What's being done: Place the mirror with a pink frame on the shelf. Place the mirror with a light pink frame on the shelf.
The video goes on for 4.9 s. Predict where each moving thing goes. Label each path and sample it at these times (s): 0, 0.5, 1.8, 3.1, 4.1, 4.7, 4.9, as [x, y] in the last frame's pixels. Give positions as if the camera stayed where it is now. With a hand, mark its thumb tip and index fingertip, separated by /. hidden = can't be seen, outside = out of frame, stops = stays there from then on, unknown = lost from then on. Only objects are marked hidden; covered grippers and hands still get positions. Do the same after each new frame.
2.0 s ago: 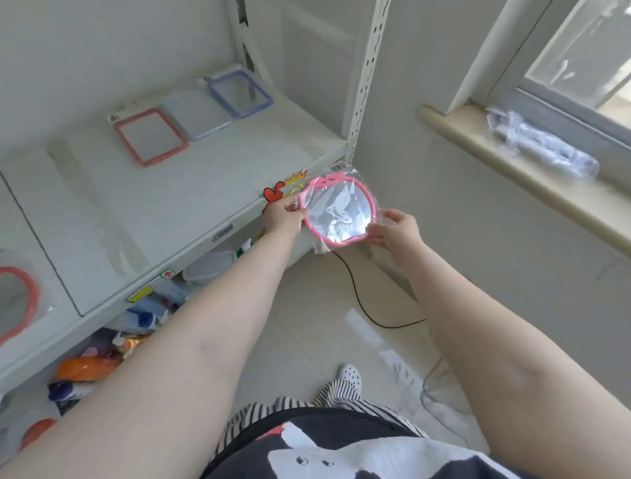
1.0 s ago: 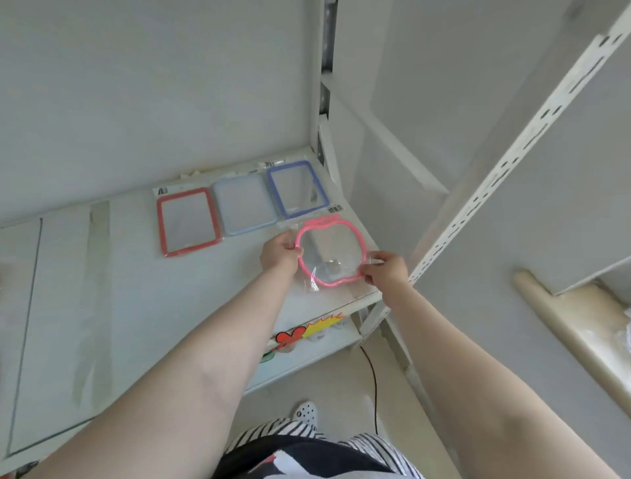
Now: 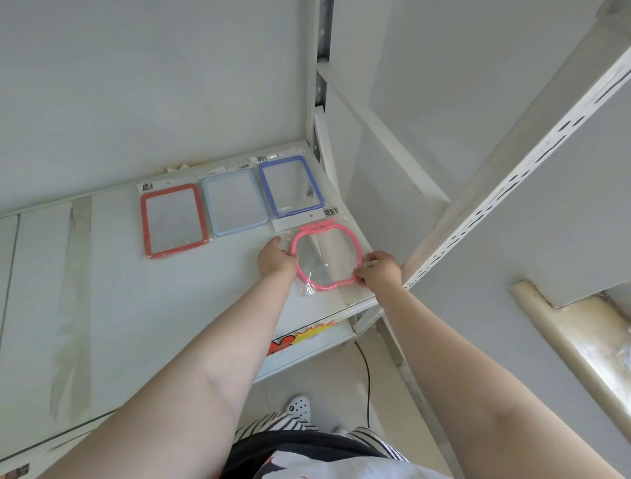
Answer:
left hand: [293, 255]/[275, 237] [295, 256]/[274, 241] outside outside outside outside outside
right hand: [356, 274]/[362, 262] [358, 270]/[369, 260] outside/[171, 477] outside outside outside outside

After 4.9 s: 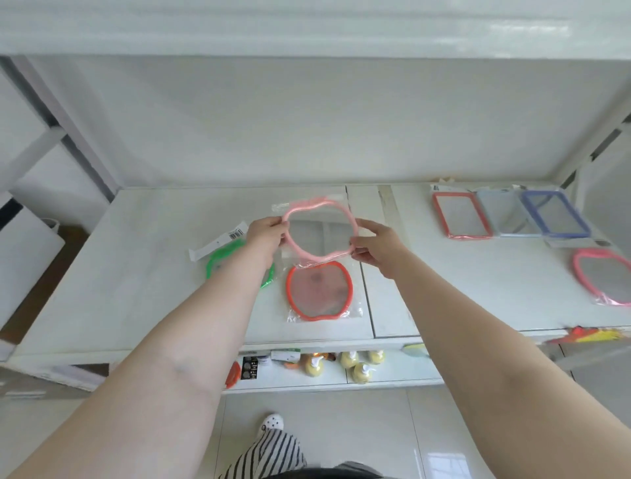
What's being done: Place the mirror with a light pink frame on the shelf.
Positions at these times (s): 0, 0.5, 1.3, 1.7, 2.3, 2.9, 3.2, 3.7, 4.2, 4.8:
light pink apple-shaped mirror: [319, 230] [353, 296] [497, 448] outside [619, 381] [571, 292] [552, 277] stops
left hand: [287, 226]/[289, 219] [316, 280]/[322, 268] [443, 402]/[464, 386] [575, 478]/[585, 453] [568, 350]/[591, 342] [533, 269]/[533, 257] [520, 258]/[509, 245] [540, 269]/[511, 241] [558, 290]/[519, 254] [560, 289]/[525, 254]
right hand: [353, 245]/[353, 225] [392, 322]/[392, 291] outside outside outside [608, 317]/[609, 304] [592, 299]/[592, 290] [582, 293]/[592, 290] [604, 294]/[620, 288] [608, 292]/[624, 285]

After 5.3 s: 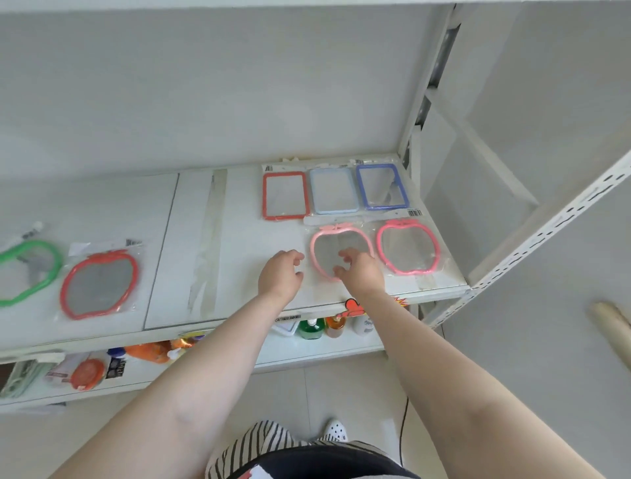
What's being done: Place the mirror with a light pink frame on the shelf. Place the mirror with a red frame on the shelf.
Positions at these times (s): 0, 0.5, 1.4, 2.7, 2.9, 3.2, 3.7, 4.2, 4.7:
red apple-shaped mirror: [100, 284] [100, 284] [100, 284] [100, 284] [100, 284] [103, 281] [115, 275] [65, 367] outside
left hand: [297, 271]/[300, 255] [169, 330]/[182, 305] outside outside [4, 324]/[20, 300] [55, 301]/[61, 296] [69, 291]/[69, 281] [6, 353]/[33, 327] [20, 469]/[54, 430]
right hand: [338, 267]/[341, 251] [227, 322]/[232, 304] [37, 392]/[49, 366] [20, 366]/[46, 347] [67, 327]/[92, 311] [110, 302]/[142, 284] [114, 298]/[140, 293] [43, 414]/[80, 394] outside

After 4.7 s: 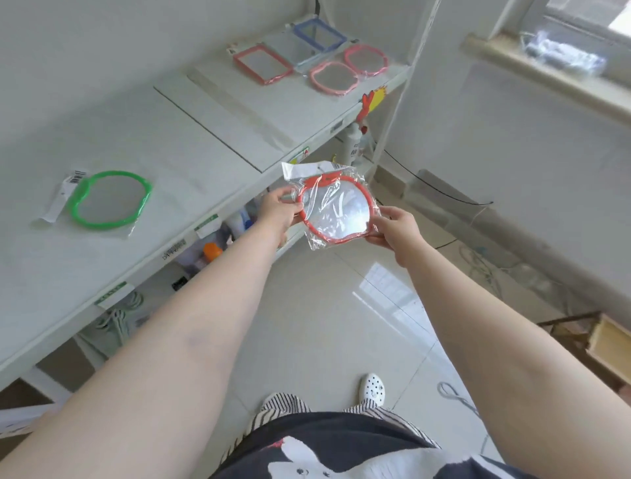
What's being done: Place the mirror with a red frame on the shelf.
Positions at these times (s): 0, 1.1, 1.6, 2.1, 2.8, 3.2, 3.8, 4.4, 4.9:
red apple-shaped mirror: [335, 207] [351, 124] [308, 98] [301, 101] stops
left hand: [302, 209]/[298, 190] [327, 125]/[320, 113] [285, 103]/[278, 95] [282, 108]/[276, 102] [313, 104]/[275, 84] [313, 103]/[275, 85] [323, 106]/[284, 87] [322, 104]/[286, 87] [299, 91]/[278, 82]
right hand: [372, 222]/[372, 211] [382, 131]/[381, 126] [337, 96]/[340, 93] [328, 92]/[333, 89] [324, 93]/[332, 95] [326, 92]/[335, 93] [334, 82]/[333, 71] [335, 89]/[336, 75] [318, 79]/[315, 68]

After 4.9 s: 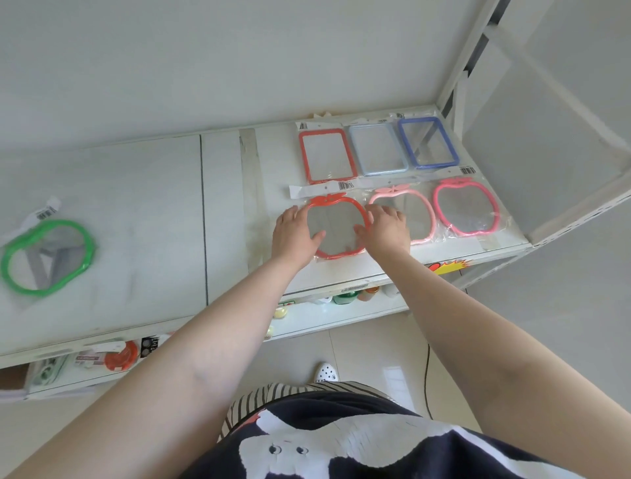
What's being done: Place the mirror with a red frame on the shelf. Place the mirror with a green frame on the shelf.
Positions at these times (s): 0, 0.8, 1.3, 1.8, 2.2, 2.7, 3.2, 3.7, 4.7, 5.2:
green apple-shaped mirror: [47, 258] [47, 258] [47, 258] [53, 255] [41, 273] [86, 346] outside [289, 415] [321, 259] [253, 245]
left hand: [322, 230]/[307, 203] [8, 421]/[0, 391] outside outside outside [38, 339]/[28, 339] [174, 458]/[188, 442] [242, 393]/[249, 366] [280, 255]/[279, 241] [213, 239]/[211, 230]
right hand: [359, 224]/[370, 204] [77, 387]/[85, 350] [26, 315]/[37, 286] [58, 259]/[89, 233] [36, 295]/[59, 279] [73, 396]/[117, 368] outside [310, 474]/[333, 449] [357, 280]/[362, 265] [283, 257]/[292, 246]

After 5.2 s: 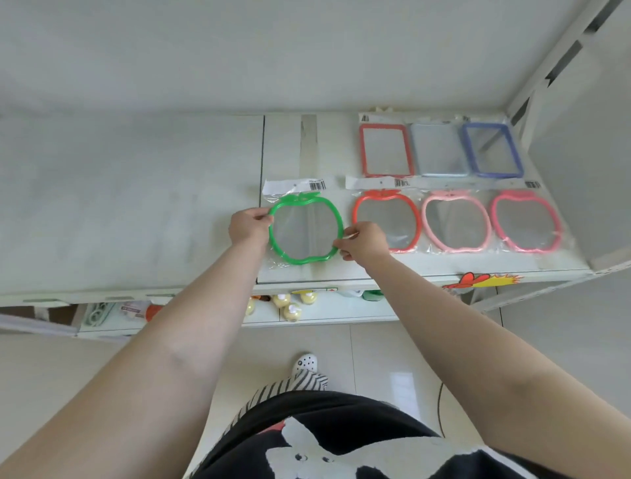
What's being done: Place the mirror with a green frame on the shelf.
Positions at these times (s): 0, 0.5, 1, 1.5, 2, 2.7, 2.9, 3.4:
left hand: [270, 218]/[269, 209] [279, 212]/[278, 207] [339, 242]/[322, 207] [345, 231]/[333, 199] [418, 243]/[410, 208] [428, 211]/[419, 189] [424, 183]/[418, 164] [405, 168]/[402, 151]
right hand: [334, 245]/[344, 236] [339, 241]/[349, 238] [369, 235]/[380, 211] [387, 222]/[399, 199] [443, 232]/[450, 209] [499, 218]/[501, 200] [503, 194]/[503, 174] [487, 155]/[483, 152]

